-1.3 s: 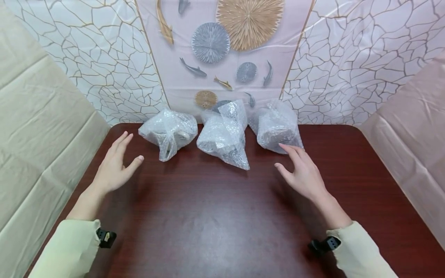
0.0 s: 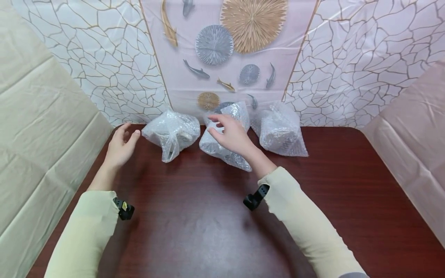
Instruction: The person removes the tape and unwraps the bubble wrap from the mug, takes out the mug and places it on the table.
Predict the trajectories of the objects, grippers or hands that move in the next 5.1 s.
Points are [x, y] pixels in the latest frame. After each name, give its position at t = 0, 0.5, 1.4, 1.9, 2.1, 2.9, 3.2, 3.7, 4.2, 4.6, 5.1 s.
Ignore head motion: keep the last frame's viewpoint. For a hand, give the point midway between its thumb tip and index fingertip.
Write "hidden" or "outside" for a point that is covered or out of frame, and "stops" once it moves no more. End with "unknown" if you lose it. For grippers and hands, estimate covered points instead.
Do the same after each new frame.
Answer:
cream ceramic mug: [171, 133] [171, 133] [171, 133] [167, 133] [166, 134] [163, 136] [160, 138] [167, 149] [186, 167] [207, 176] [219, 188]
bubble wrap sheet: [171, 134] [171, 134] [171, 134] [167, 134] [166, 135] [163, 137] [160, 139] [167, 151] [186, 169] [209, 179] [221, 192]
left hand: [140, 125] [141, 125] [147, 128] [153, 132] [155, 132] [154, 136] [151, 139] [157, 154] [174, 173] [196, 184] [208, 197]
right hand: [213, 123] [198, 118] [192, 116] [187, 123] [184, 125] [182, 127] [181, 130] [188, 143] [207, 161] [228, 171] [241, 184]

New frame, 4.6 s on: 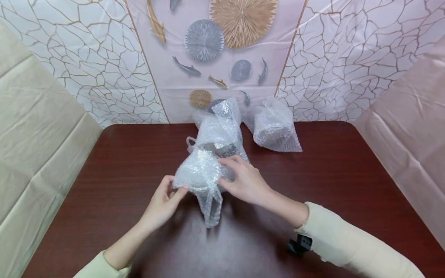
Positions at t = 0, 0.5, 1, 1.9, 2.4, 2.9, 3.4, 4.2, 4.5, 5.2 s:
cream ceramic mug: [201, 176] [213, 187] [224, 197] [238, 191] [237, 185] stops
bubble wrap sheet: [202, 179] [215, 191] [227, 201] [240, 195] [240, 189] stops
left hand: [190, 184] [202, 197] [212, 208] [227, 203] [227, 196] [227, 196] [219, 183] [229, 174] [231, 178] [230, 178]
right hand: [222, 170] [235, 182] [247, 193] [260, 186] [259, 179] [262, 179] [259, 164] [244, 162] [246, 167] [244, 170]

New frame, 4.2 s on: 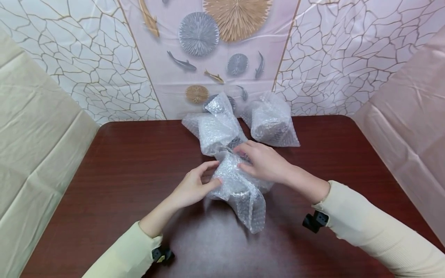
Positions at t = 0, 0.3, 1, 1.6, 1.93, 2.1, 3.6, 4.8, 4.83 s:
bubble wrap sheet: [239, 185] [239, 185] [239, 185] [240, 186] [240, 186] [240, 185] [244, 186] [251, 192] [251, 192]
right hand: [240, 158] [243, 163] [241, 167] [241, 167] [242, 167] [241, 167] [278, 167] [301, 198] [301, 199]

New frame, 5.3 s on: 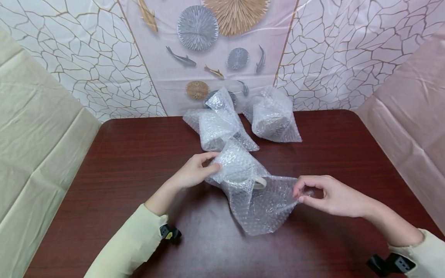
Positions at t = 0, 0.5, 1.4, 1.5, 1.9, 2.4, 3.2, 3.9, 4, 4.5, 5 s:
bubble wrap sheet: [251, 188] [256, 195] [258, 195] [257, 195] [256, 195] [258, 191] [259, 188] [257, 191] [257, 191] [250, 191] [231, 195]
left hand: [227, 160] [227, 159] [226, 160] [226, 160] [224, 159] [218, 159] [214, 159] [213, 155] [212, 156] [198, 151] [179, 138]
right hand: [300, 198] [298, 198] [266, 174] [264, 174] [267, 169] [280, 158] [293, 157] [299, 169] [298, 170] [304, 166] [295, 160]

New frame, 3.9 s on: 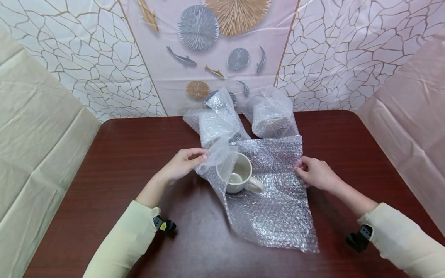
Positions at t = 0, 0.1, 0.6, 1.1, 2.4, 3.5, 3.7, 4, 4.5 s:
cream ceramic mug: [234, 172] [234, 172] [234, 172] [234, 172] [234, 172] [228, 170] [226, 171] [219, 167] [198, 149]
bubble wrap sheet: [257, 192] [257, 192] [250, 192] [229, 197] stops
left hand: [213, 156] [212, 156] [198, 151] [179, 138] [191, 189] [191, 204] stops
right hand: [299, 170] [299, 170] [304, 166] [295, 161] [254, 183] [254, 176] [253, 176] [248, 173] [229, 157]

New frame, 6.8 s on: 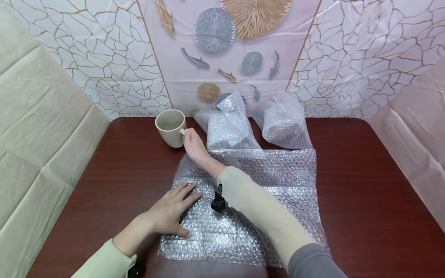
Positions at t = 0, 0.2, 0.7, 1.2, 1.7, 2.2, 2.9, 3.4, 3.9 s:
bubble-wrapped bundle: [227, 126] [227, 126] [227, 126] [227, 126] [227, 126] [227, 126] [226, 126] [227, 126] [227, 112]
right hand: [190, 133] [191, 133] [192, 134] [193, 130] [200, 116] [242, 105] [247, 120] [245, 120] [243, 109]

